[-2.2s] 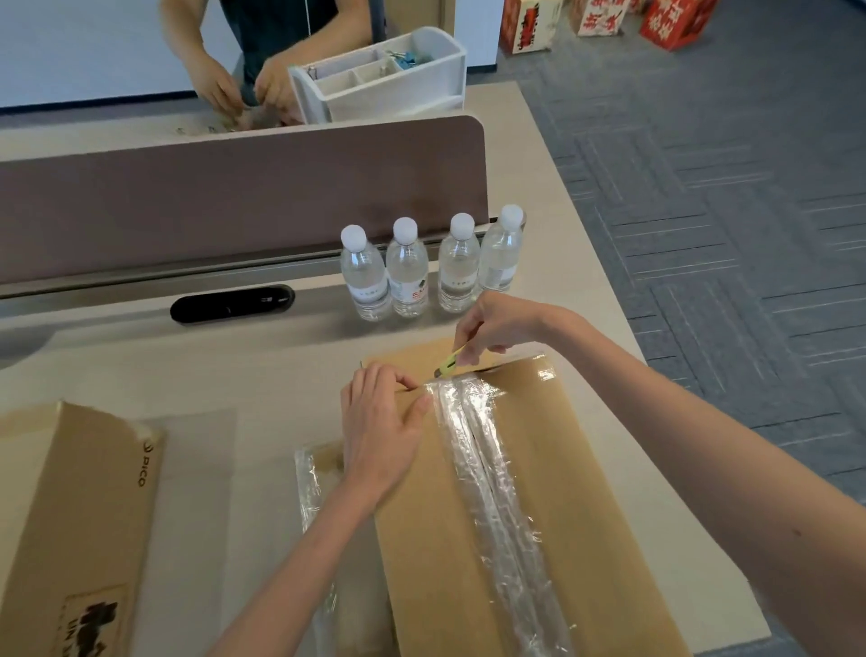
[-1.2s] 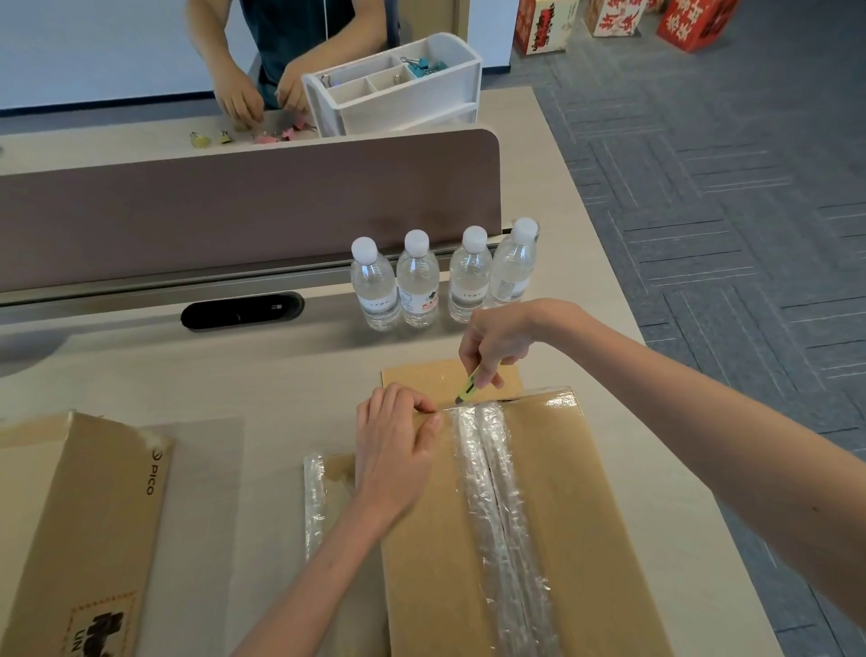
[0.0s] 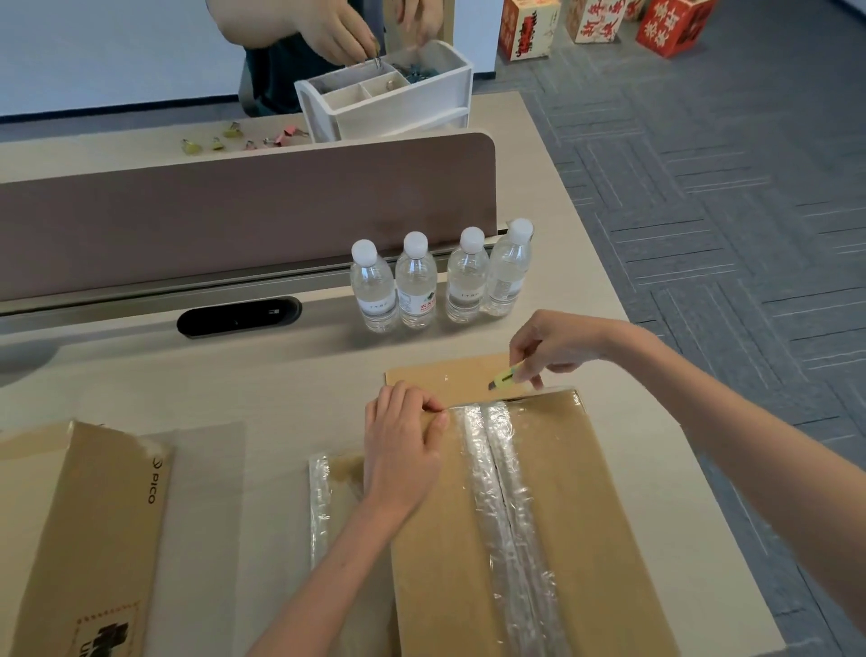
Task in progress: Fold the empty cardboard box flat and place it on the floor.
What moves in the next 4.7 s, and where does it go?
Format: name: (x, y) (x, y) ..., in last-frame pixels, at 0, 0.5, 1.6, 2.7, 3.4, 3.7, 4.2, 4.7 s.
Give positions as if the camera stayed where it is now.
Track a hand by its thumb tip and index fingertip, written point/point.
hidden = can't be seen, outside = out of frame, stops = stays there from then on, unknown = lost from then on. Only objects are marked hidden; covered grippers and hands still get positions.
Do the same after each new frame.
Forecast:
brown cardboard box: (507, 528) (509, 547) (507, 548) (509, 536) (506, 531) (507, 540) (508, 563) (503, 567)
yellow-green utility knife: (507, 375) (510, 365) (499, 363) (478, 401) (491, 409) (495, 411) (529, 386) (529, 387)
left hand: (440, 414)/(437, 413) (447, 411)/(447, 418) (445, 394)/(442, 425) (464, 437)/(445, 424) (472, 443)/(453, 429) (472, 444)/(454, 426) (461, 429)/(457, 440) (444, 409)/(438, 451)
right hand: (522, 379)/(526, 382) (512, 369)/(506, 377) (511, 371)/(507, 367) (489, 394)/(485, 393) (509, 389)/(499, 400) (513, 394)/(508, 402) (531, 390)/(533, 392) (529, 389)/(528, 390)

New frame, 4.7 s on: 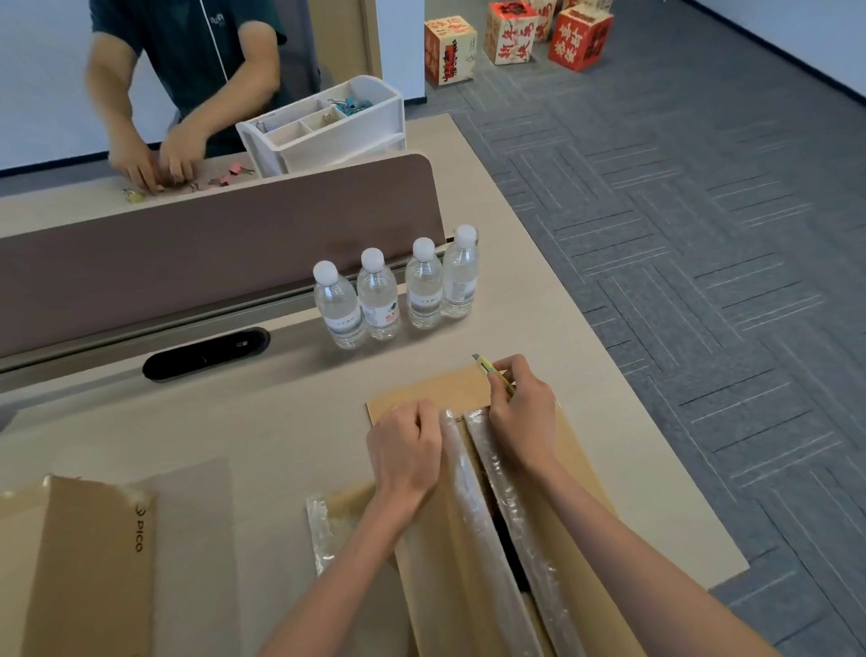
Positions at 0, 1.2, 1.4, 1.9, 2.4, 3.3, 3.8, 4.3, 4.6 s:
brown cardboard box: (494, 535) (492, 590) (502, 591) (464, 566) (437, 574) (429, 553) (432, 541) (429, 542) (435, 550)
yellow-green utility knife: (494, 373) (518, 439) (561, 435) (624, 439) (615, 456) (557, 400) (553, 400) (623, 368) (637, 456)
left hand: (420, 401)/(420, 440) (356, 510)/(317, 477) (396, 498)/(342, 473) (372, 449)/(356, 419) (498, 441)/(469, 472) (487, 453)/(468, 466) (485, 447)/(464, 462) (487, 406)/(468, 426) (495, 385)/(477, 408)
right hand: (494, 374)/(493, 375) (517, 396)/(517, 377) (547, 397)/(545, 376) (593, 416)/(594, 398) (586, 449)/(575, 436) (510, 389)/(505, 391) (514, 399)/(510, 404) (593, 377)/(585, 373) (615, 456)/(612, 450)

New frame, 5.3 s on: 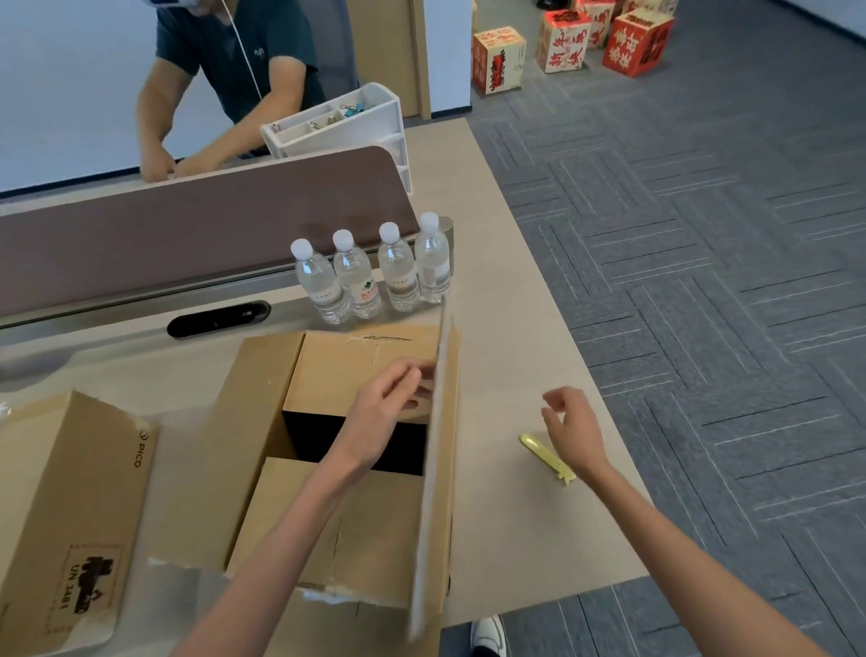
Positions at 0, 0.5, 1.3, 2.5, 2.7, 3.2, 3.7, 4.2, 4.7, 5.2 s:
brown cardboard box: (332, 481) (378, 479) (361, 493) (350, 524) (347, 526) (345, 519) (342, 530) (366, 510) (360, 502) (385, 457)
left hand: (415, 371)/(439, 368) (469, 478)/(486, 433) (383, 452)/(390, 456) (304, 637)/(322, 573) (309, 628)/(319, 575) (307, 605)/(307, 588) (294, 592)/(318, 560) (335, 462)/(340, 430) (339, 381)/(345, 344) (340, 343)/(337, 292)
right hand: (547, 412)/(544, 401) (527, 364)/(531, 359) (459, 431)/(444, 435) (369, 635)/(375, 578) (368, 625)/(384, 597) (372, 606)/(382, 580) (390, 502)/(399, 471) (411, 438)/(402, 414) (429, 366)/(406, 331) (447, 349)/(445, 306)

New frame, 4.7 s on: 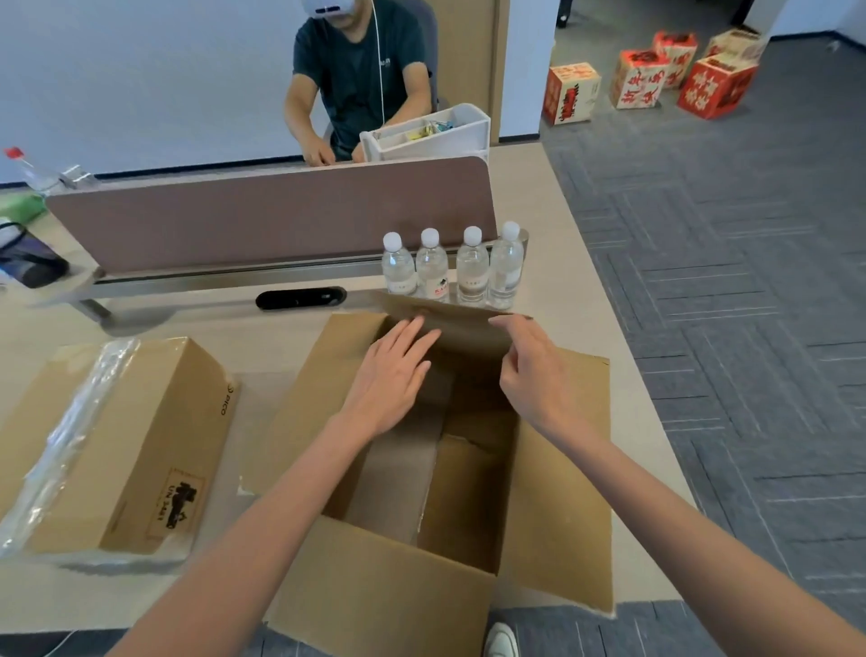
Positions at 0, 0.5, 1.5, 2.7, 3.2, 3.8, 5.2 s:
brown cardboard box: (433, 467) (451, 436) (449, 457) (427, 467) (427, 427) (475, 366) (508, 274)
left hand: (425, 356)/(434, 324) (420, 327)/(424, 281) (406, 343)/(412, 333) (364, 422)/(356, 372) (352, 391)/(348, 338) (398, 376)/(408, 303) (486, 99)/(449, 8)
right hand: (511, 353)/(494, 318) (521, 345)/(523, 305) (521, 348)/(518, 346) (523, 410)/(531, 405) (542, 351)/(543, 352) (670, 205)/(653, 214) (654, 94)/(652, 108)

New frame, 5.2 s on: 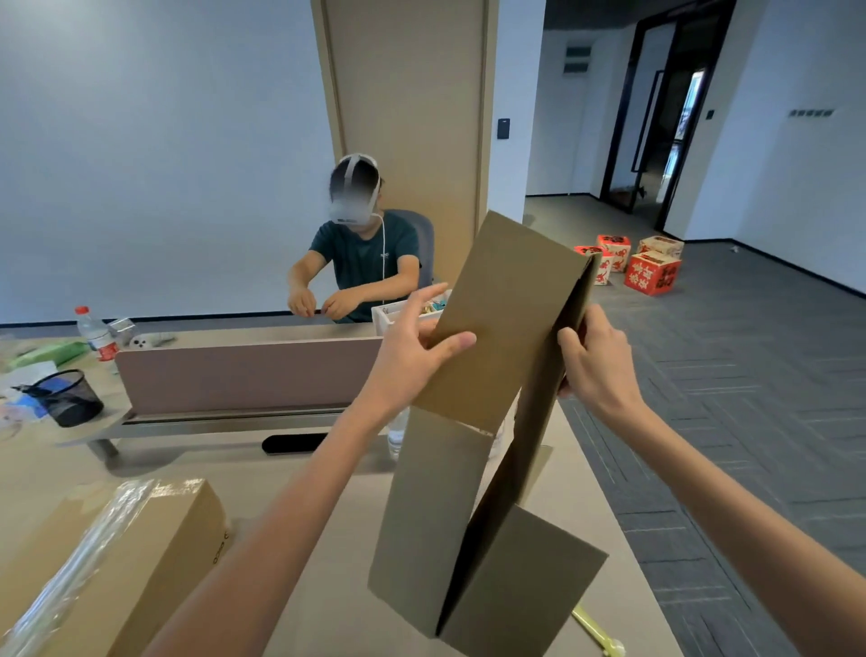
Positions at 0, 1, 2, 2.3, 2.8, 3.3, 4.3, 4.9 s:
brown cardboard box: (490, 433) (465, 417) (447, 405) (434, 411) (413, 423) (368, 415) (409, 428) (436, 436)
left hand: (472, 334)/(452, 288) (399, 306)/(394, 292) (360, 292)/(366, 273) (339, 301)/(354, 302) (311, 327)/(340, 329) (288, 314)/(323, 319) (287, 308)/(275, 311) (296, 263)/(278, 267)
right hand: (569, 329)/(569, 335) (555, 335)/(561, 334) (489, 310)/(483, 295) (455, 308)/(441, 237) (428, 322)/(396, 282) (411, 310)/(418, 274) (409, 355)/(425, 333) (479, 331)/(490, 317)

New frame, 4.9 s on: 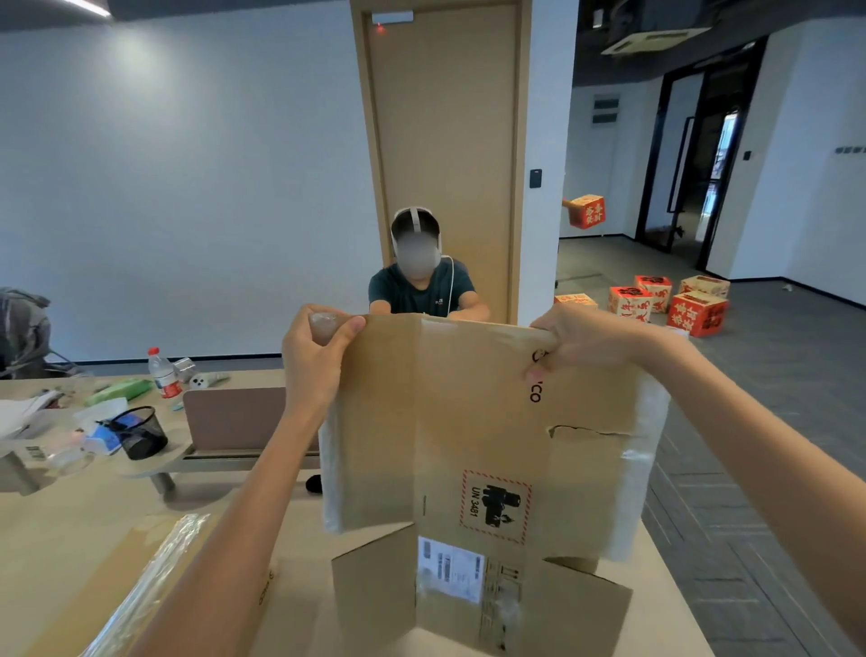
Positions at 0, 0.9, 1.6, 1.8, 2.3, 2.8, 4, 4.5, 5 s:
brown cardboard box: (487, 481) (487, 604) outside outside (447, 653) outside (434, 648) outside outside
left hand: (360, 316)/(345, 320) (396, 449)/(380, 457) (398, 492)/(377, 497) (396, 503)/(372, 510) (417, 513)/(412, 500) (432, 528)/(430, 533) (429, 556)/(425, 530) (422, 573)/(422, 538) outside/(334, 642)
right hand: (526, 379)/(537, 365) (519, 509)/(521, 499) (493, 535)/(505, 511) (488, 543)/(501, 524) (498, 567)/(521, 536) (522, 572)/(559, 564) (493, 576)/(507, 548) (498, 598)/(518, 556) outside

